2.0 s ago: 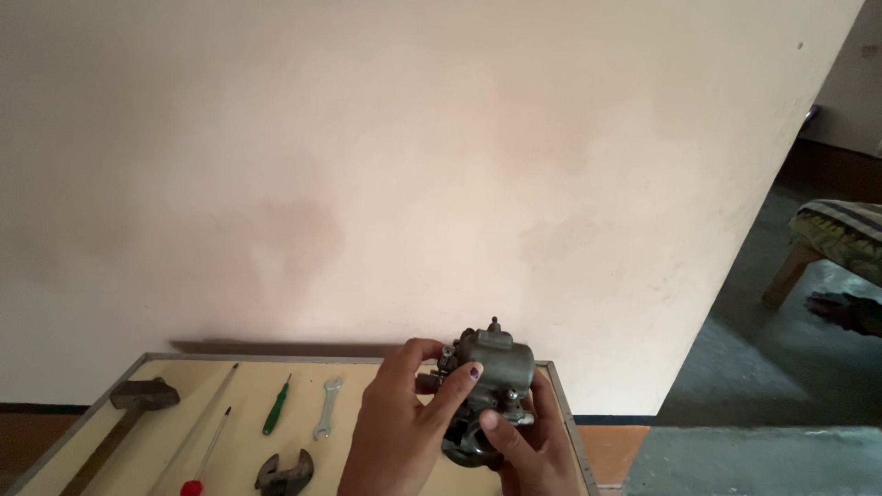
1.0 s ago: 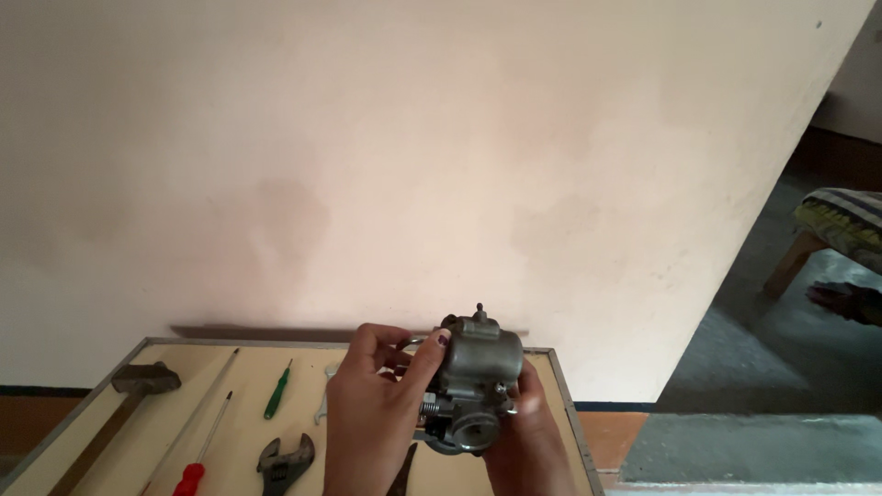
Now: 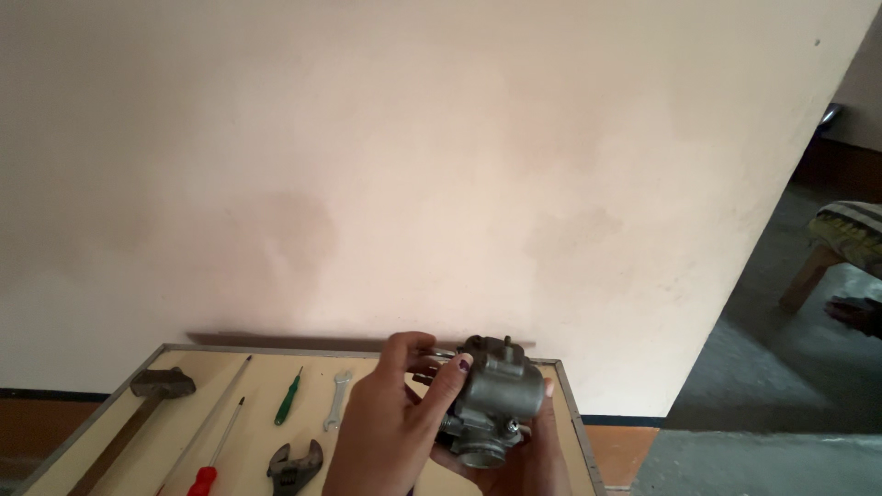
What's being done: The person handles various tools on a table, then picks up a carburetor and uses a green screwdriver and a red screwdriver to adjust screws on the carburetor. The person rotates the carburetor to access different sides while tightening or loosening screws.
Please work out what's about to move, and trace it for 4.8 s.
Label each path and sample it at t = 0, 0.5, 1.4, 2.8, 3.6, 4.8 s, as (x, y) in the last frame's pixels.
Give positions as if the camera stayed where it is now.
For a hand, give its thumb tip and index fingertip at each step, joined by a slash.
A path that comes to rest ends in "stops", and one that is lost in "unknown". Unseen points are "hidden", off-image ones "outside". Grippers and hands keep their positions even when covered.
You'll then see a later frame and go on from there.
grey metal carburetor: (491, 401) (499, 407) (489, 406) (483, 430) (495, 438) (469, 402)
left hand: (464, 354)/(433, 348) (475, 359)/(455, 368) (458, 342)/(449, 373) (454, 367)/(458, 388) (484, 379)/(493, 376) (464, 366)/(441, 334)
right hand: (556, 365)/(495, 361) (540, 389)/(491, 376) (556, 380)/(516, 349) (529, 388)/(531, 376) (474, 424)/(521, 375) (535, 385)/(478, 386)

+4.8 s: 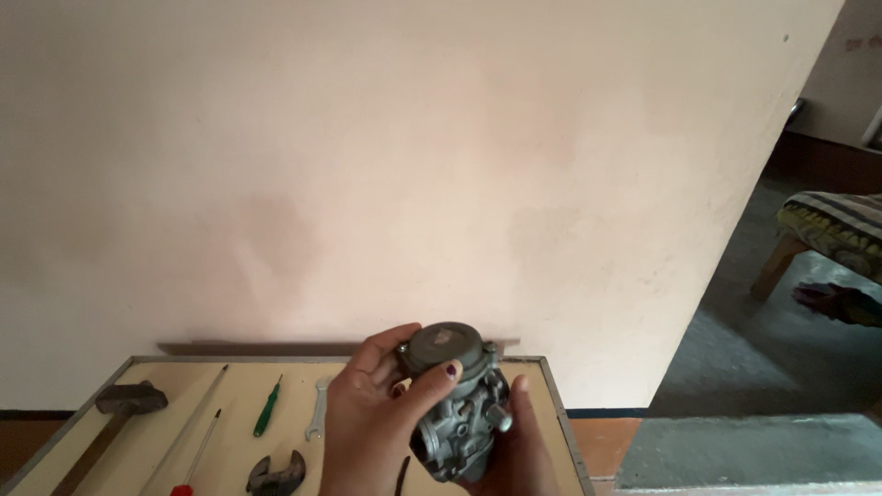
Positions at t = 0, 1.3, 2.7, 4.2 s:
grey metal carburetor: (456, 400) (500, 430) (496, 419) (512, 401)
left hand: (449, 365)/(427, 332) (504, 364)/(457, 371) (501, 339)/(452, 378) (498, 378)/(497, 331)
right hand: (524, 381)/(467, 383) (549, 393)/(512, 383) (552, 385)/(513, 386) (584, 383)/(525, 371)

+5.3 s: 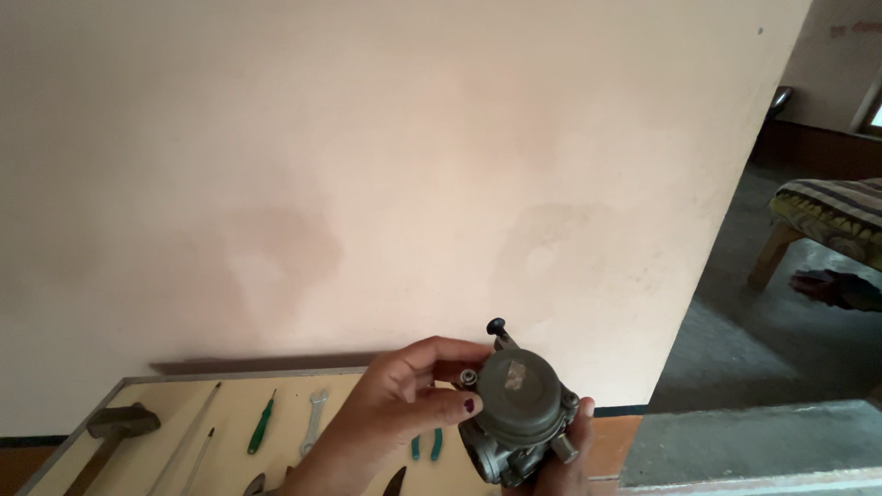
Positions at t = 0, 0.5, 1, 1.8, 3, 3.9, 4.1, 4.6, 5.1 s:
grey metal carburetor: (515, 409) (509, 385) (479, 386) (414, 433) (285, 433) (219, 435) (211, 434) (216, 421) (229, 409)
left hand: (475, 399)/(490, 361) (526, 442)/(497, 354) (493, 431)/(458, 349) (437, 485)/(387, 383) (308, 463)/(275, 399) (234, 457)/(210, 419) (225, 455)/(205, 420) (229, 438)/(212, 409) (237, 425)/(222, 398)
right hand: (592, 398)/(526, 369) (525, 404)/(532, 365) (538, 388)/(487, 368) (465, 426)/(436, 391) (374, 405)/(364, 397) (321, 391)/(318, 385) (311, 388)/(308, 385) (276, 373)/(273, 373) (285, 389)/(284, 390)

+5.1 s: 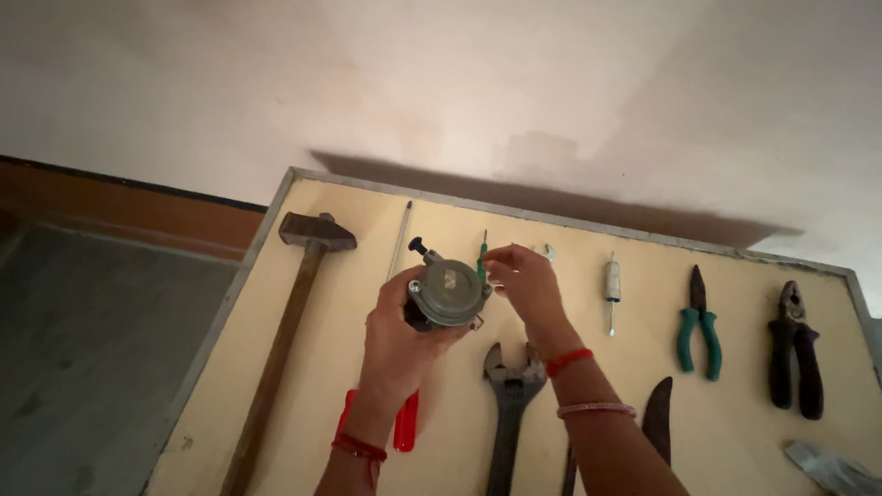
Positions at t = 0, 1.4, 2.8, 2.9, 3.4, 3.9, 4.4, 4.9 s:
grey metal carburetor: (446, 295) (509, 310) outside outside outside outside outside outside
green-handled screwdriver: (482, 260) (723, 348) hidden hidden hidden hidden hidden hidden
left hand: (467, 325)/(431, 273) (538, 350)/(484, 259) outside outside outside outside outside outside
right hand: (491, 263)/(483, 261) (740, 369)/(711, 322) outside outside outside outside unknown

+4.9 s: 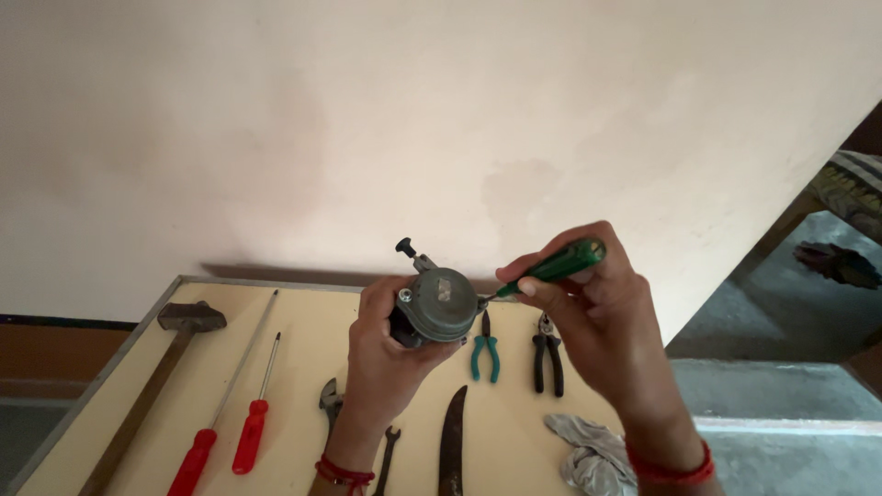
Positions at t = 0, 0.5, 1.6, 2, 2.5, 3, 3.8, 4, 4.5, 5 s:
grey metal carburetor: (437, 307) (432, 308) (427, 304) (399, 303) (362, 334) (338, 342) stops
green-handled screwdriver: (544, 271) (555, 272) (552, 254) (504, 249) (449, 277) (398, 298) (390, 342) (379, 347) (388, 338) (394, 305)
left hand: (462, 339)/(423, 285) (456, 341)/(420, 286) (457, 334)/(415, 280) (428, 332)/(388, 285) (387, 355)/(354, 311) (356, 365)/(325, 329) (351, 360)/(328, 329) (355, 368)/(331, 331) (354, 360)/(338, 326) (357, 362)/(341, 327)
right hand: (529, 274)/(545, 255) (554, 276)/(560, 250) (541, 259)/(556, 231) (490, 250)/(508, 239) (444, 272)/(458, 264) (396, 293)/(403, 286) (380, 335)/(386, 328) (369, 340)/(372, 332) (380, 334)/(379, 332) (378, 315)/(380, 308)

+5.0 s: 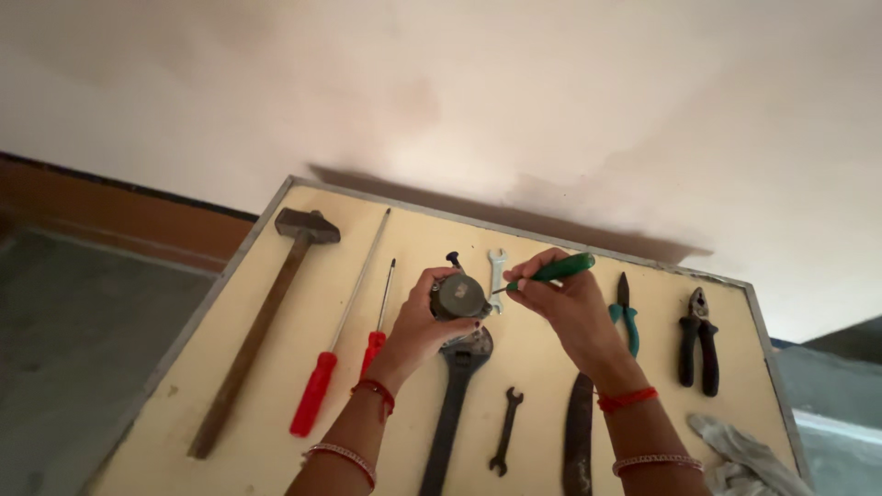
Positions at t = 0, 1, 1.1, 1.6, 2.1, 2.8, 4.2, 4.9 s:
grey metal carburetor: (459, 299) (431, 286) (431, 287) (445, 283) (443, 282) (442, 282) (439, 276) (438, 276)
green-handled screwdriver: (547, 273) (509, 275) (505, 278) (509, 272) (510, 275) (505, 275) (497, 280) (495, 264)
left hand: (480, 324)/(461, 276) (446, 306)/(439, 263) (446, 308)/(441, 264) (456, 310)/(450, 260) (453, 309)/(447, 261) (456, 311)/(448, 260) (454, 300)/(443, 258) (452, 301)/(443, 258)
right hand: (524, 281)/(528, 273) (485, 281)/(495, 273) (481, 283)/(491, 273) (481, 279)/(487, 273) (485, 281)/(492, 277) (477, 284)/(485, 280) (469, 275)/(484, 281) (475, 267)/(480, 266)

